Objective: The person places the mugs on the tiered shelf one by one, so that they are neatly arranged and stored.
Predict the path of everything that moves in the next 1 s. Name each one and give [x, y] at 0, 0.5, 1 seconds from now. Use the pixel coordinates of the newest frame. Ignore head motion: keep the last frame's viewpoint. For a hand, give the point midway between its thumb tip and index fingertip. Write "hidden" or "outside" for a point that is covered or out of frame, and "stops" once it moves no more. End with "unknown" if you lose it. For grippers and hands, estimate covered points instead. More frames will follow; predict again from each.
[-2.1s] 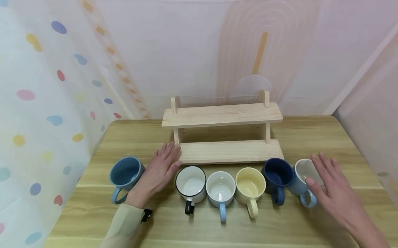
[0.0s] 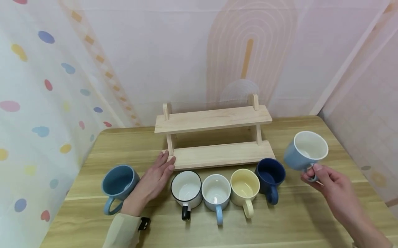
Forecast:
light blue mug with white interior: [306, 152] [293, 125] [276, 109]
right hand: [300, 171] [287, 145] [269, 127]

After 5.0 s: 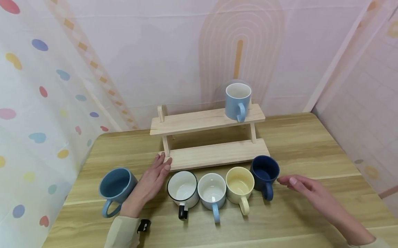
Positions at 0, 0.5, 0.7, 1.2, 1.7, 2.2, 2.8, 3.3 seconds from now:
navy blue mug: [264, 174] [264, 174] [264, 174] [265, 175] [266, 175] [269, 165] [259, 136] [238, 115]
right hand: [275, 178] [266, 185] [261, 186] [255, 190] [262, 191] [273, 180] [265, 156] [239, 135]

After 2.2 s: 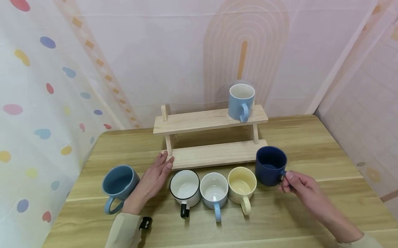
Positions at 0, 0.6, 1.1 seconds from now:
navy blue mug: [271, 166] [262, 136] [242, 115]
right hand: [276, 180] [268, 157] [243, 135]

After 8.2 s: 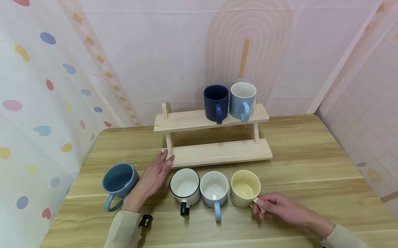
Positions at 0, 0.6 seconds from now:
pale yellow mug: [245, 189] [245, 175]
right hand: [247, 206] [250, 194]

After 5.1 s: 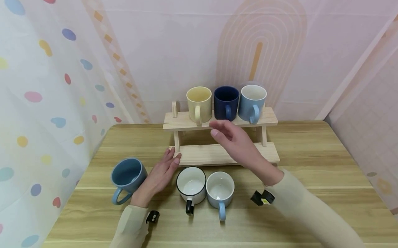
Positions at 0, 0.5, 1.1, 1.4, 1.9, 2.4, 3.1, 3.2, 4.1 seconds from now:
light blue mug with white interior: [220, 191] [220, 191] [220, 191] [220, 191] [220, 191] [221, 191] [225, 186] [226, 185] [239, 156]
right hand: [202, 128] [221, 158] [230, 189] [229, 202] [220, 207] [214, 211] [224, 201] [226, 197] [236, 172]

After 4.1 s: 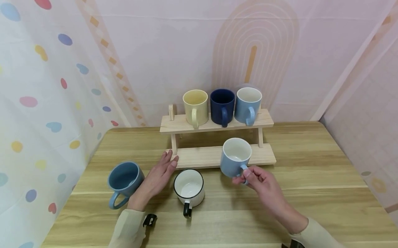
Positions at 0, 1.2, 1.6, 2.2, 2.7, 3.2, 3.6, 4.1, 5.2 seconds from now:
light blue mug with white interior: [236, 158] [239, 144] stops
right hand: [233, 174] [231, 156] [230, 156] [230, 155] [246, 152] [256, 150] [250, 157] [249, 161] unknown

